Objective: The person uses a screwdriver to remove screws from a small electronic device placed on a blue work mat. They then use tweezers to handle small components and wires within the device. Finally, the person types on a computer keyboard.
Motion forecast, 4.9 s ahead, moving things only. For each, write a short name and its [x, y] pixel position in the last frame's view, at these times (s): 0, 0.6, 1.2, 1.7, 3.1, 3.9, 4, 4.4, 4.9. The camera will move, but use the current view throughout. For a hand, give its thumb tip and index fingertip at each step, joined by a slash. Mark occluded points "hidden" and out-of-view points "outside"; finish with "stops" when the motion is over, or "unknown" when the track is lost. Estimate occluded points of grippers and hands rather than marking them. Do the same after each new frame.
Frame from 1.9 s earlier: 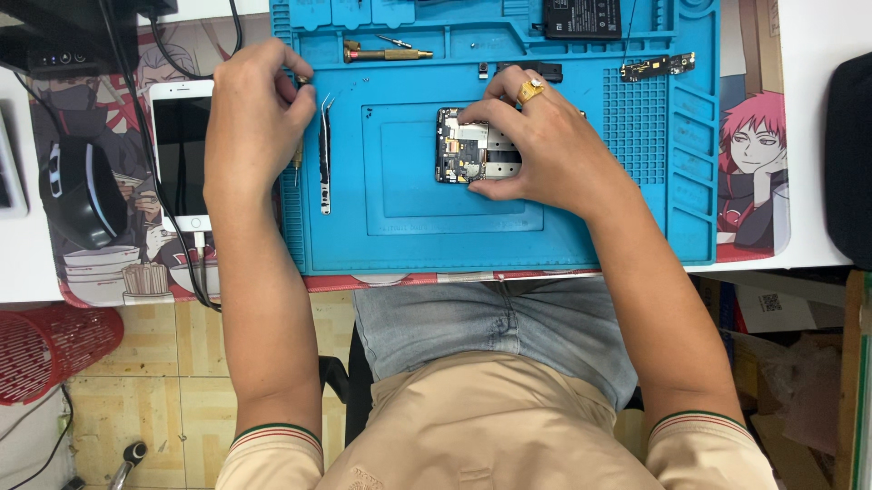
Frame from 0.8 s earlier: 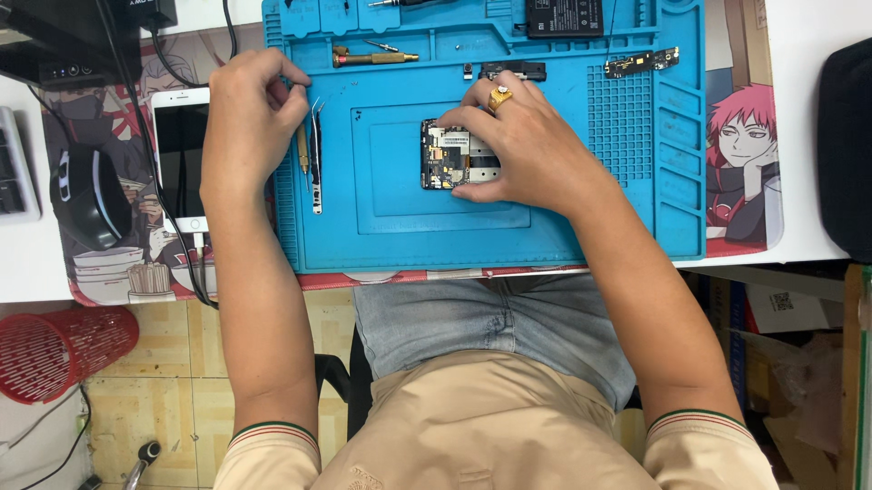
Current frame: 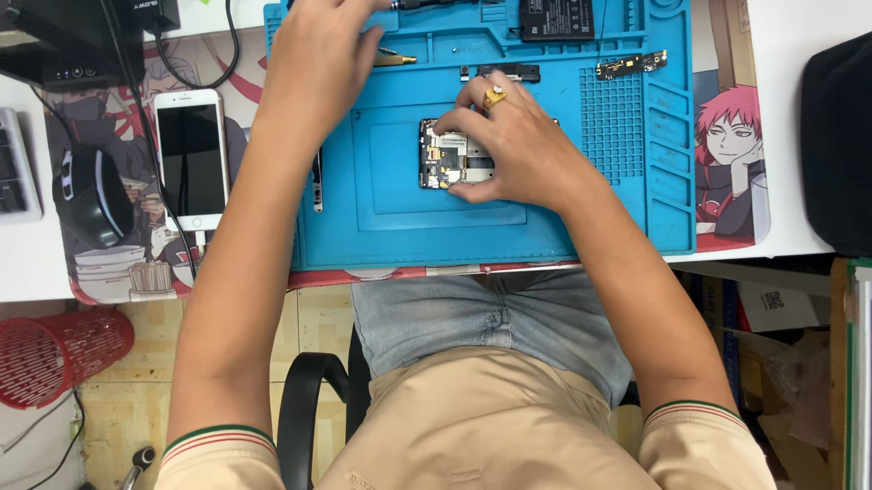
black precision screwdriver: [417, 3] [418, 5] [419, 8] [435, 33] [435, 45] [434, 67] [434, 66] stops
left hand: [373, 29]/[375, 9] outside/[417, 5] [421, 1]/outside [441, 26]/[423, 2] [442, 44]/[422, 13] [447, 58]/[465, 49] [447, 57]/[465, 49] [444, 55]/[462, 46] [439, 49]/[455, 43]
right hand: [455, 189]/[442, 127] [456, 196]/[447, 133] [447, 192]/[447, 128] [485, 80]/[494, 71] [484, 87]/[493, 87] [495, 76]/[493, 73] [496, 77]/[494, 74] [497, 74]/[495, 73] [503, 69]/[500, 69]

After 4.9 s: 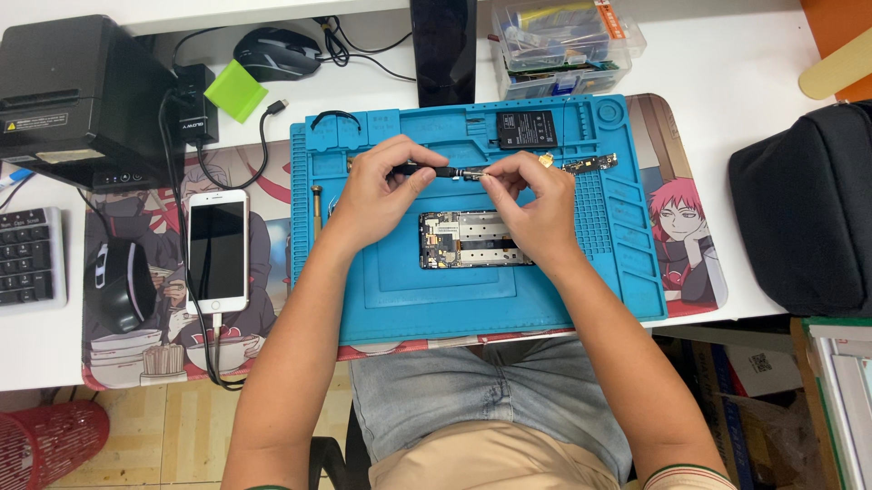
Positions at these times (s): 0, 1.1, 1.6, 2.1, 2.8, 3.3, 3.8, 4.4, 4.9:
opened smartphone chassis: [476, 240] [476, 240] [476, 240] [476, 240] [476, 240] [476, 240] [476, 240] [476, 241] [455, 226]
black precision screwdriver: [431, 170] [431, 172] [429, 174] [393, 134] [384, 136] [418, 135] stops
left hand: [434, 162]/[446, 157] [440, 167]/[449, 162] [442, 171]/[449, 166] [387, 138]/[399, 129] [384, 136]/[392, 130] [405, 130]/[421, 128] [398, 143]/[417, 148] [385, 179]/[408, 182] [442, 243]/[439, 217]
right hand: [485, 174]/[483, 175] [479, 180]/[482, 173] [479, 178]/[481, 178] [467, 164]/[466, 166] [449, 153]/[448, 151] unknown

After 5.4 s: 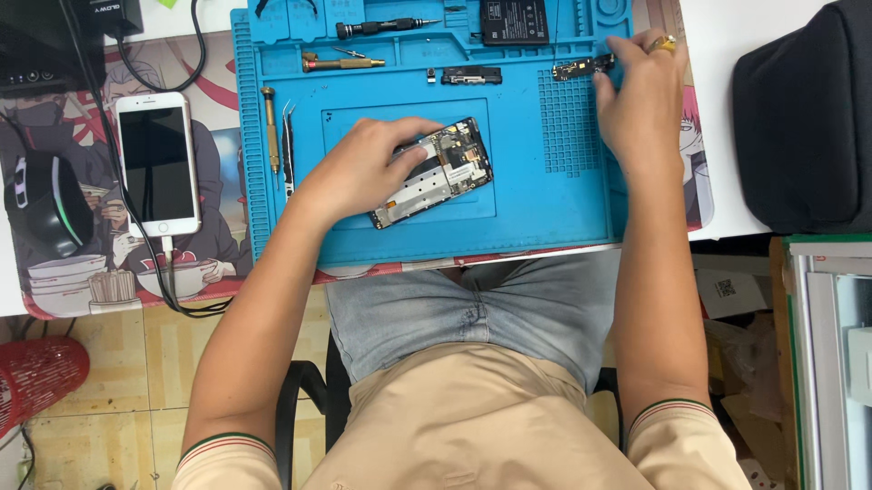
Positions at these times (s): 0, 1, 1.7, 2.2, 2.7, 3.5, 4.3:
small narrow circuit board: [583, 68] [423, 137] [371, 184] stops
left hand: [424, 151]/[441, 129] [427, 129]/[423, 108] [376, 174]/[370, 155] [379, 172]/[373, 153] [380, 172]/[377, 155] [371, 187]/[370, 170] [382, 210]/[370, 187]
right hand: [597, 72]/[611, 33] [430, 158]/[443, 152] [406, 156]/[399, 156] [409, 153]/[400, 156] [388, 193]/[381, 188] [387, 193]/[373, 193] [397, 155]/[401, 147]

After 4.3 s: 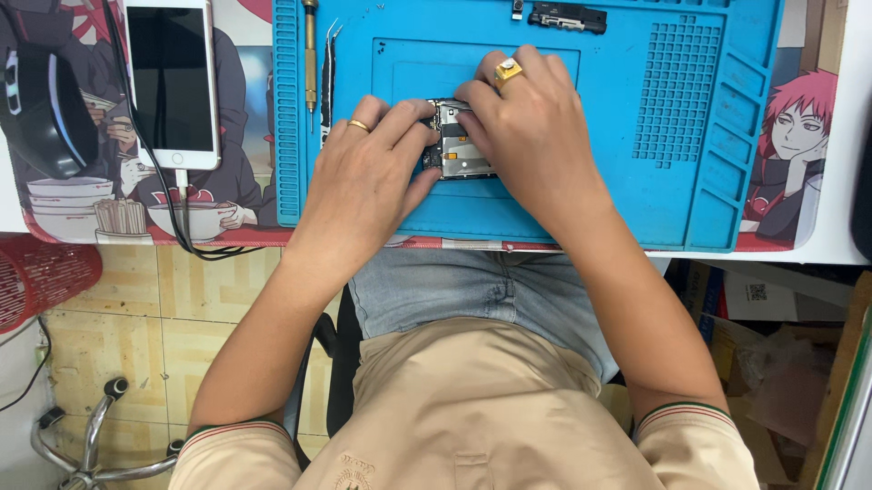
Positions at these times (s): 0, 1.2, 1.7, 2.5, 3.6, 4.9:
opened smartphone chassis: [484, 139] [492, 136] [494, 137] [499, 139] [493, 140] [502, 141]
left hand: [435, 172]/[426, 144] [436, 169]/[428, 144] [437, 173]/[438, 120] [434, 170]/[441, 112] [433, 172]/[434, 105] [431, 172]/[453, 107]
right hand: [461, 107]/[470, 99] [510, 111]/[523, 121] [515, 85]/[523, 95] [503, 60]/[513, 79] [465, 105]/[459, 86] [501, 98]/[503, 99]

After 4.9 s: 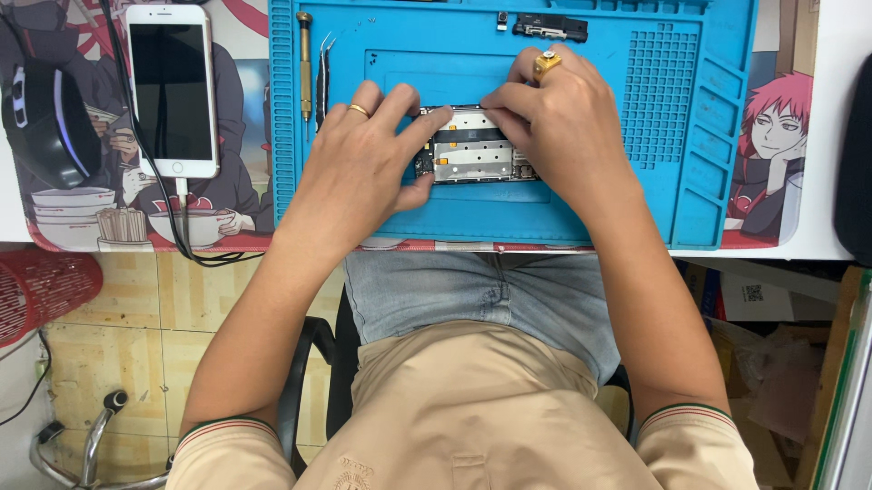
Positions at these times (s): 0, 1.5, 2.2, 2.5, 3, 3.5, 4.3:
black plastic speaker module: [550, 27] [550, 27] [550, 27] [550, 27] [561, 26] [572, 22] [375, 186]
left hand: [422, 174]/[441, 111] [426, 177]/[425, 122] [411, 162]/[409, 135] [496, 50]/[498, 47] outside/[527, 0] outside/[541, 1] [389, 209]/[380, 152]
right hand: [488, 102]/[490, 103] [477, 140]/[466, 114] [434, 175]/[417, 137] [422, 168]/[428, 141] [422, 170]/[430, 141] [424, 169]/[430, 141] [438, 148]/[422, 140]

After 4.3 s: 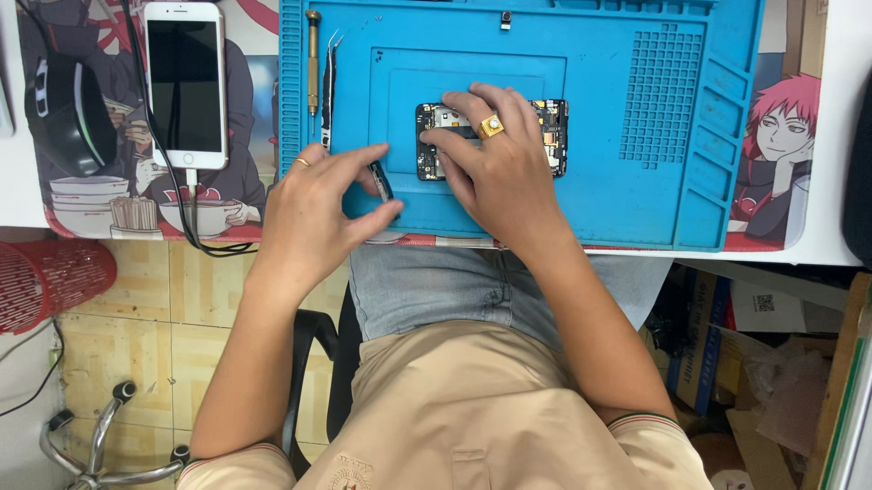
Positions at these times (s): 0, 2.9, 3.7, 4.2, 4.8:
right hand: [444, 144]/[428, 136] [528, 127]/[507, 120] [472, 145]/[461, 131] [473, 154]/[462, 143] [473, 155]/[463, 145]

